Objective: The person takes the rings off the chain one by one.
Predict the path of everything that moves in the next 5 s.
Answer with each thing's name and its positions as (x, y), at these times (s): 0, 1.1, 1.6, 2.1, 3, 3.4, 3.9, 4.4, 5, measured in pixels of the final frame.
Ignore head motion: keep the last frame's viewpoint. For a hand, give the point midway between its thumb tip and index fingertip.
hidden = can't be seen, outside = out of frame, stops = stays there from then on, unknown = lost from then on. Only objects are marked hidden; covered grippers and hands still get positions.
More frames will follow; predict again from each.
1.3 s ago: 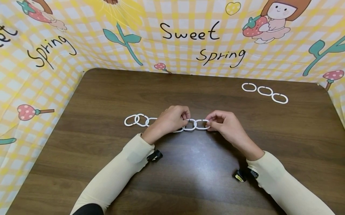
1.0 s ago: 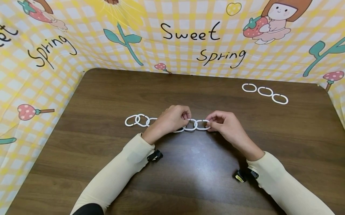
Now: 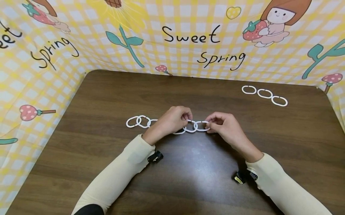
white plastic C-ring: (202, 126) (201, 126) (200, 126) (199, 126) (197, 126) stops
right hand: (200, 124) (198, 123) (196, 123) (196, 122) (192, 121) (190, 121) stops

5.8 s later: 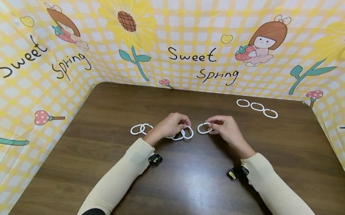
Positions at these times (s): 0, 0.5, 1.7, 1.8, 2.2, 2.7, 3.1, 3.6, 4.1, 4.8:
white plastic C-ring: (205, 128) (219, 121) (244, 112) (245, 111) (248, 110) stops
right hand: (201, 124) (217, 117) (242, 110) (243, 109) (245, 109) (246, 109) (246, 109) (245, 110) (246, 110) (240, 107)

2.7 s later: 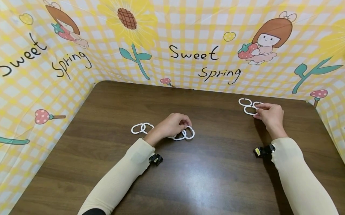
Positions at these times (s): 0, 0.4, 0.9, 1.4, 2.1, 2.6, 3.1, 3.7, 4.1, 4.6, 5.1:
right hand: (248, 108) (248, 108) (247, 109) (248, 109) (242, 106) (232, 106) (220, 111) (205, 119) (197, 126) (191, 129) (189, 130)

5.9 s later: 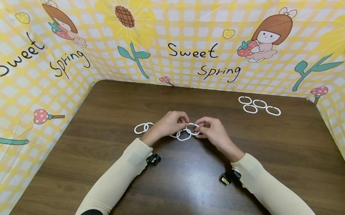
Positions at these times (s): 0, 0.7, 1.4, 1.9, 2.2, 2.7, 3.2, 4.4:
white plastic C-ring: (192, 129) (196, 126) stops
right hand: (190, 127) (194, 124) stops

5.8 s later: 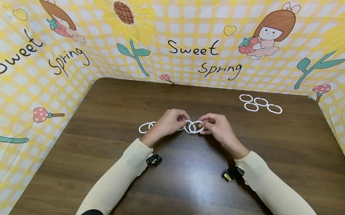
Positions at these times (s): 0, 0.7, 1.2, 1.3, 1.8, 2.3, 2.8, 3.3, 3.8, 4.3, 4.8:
white plastic C-ring: (196, 127) (196, 128) (197, 129) (197, 130) (197, 131) (197, 131) (198, 131) (199, 131) (201, 131) (209, 127) (223, 122)
right hand: (194, 122) (193, 123) (193, 123) (193, 123) (192, 124) (193, 125) (193, 125) (194, 125) (196, 124) (206, 121) (220, 118)

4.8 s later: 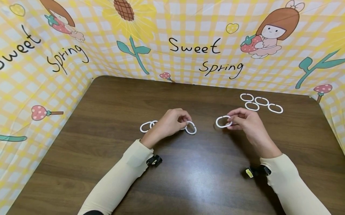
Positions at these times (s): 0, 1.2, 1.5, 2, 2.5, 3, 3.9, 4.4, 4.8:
white plastic C-ring: (224, 121) (261, 114) (265, 114) stops
right hand: (221, 117) (260, 111) (264, 111) (265, 112) (263, 112) (264, 113) (247, 106) (224, 110) (208, 116)

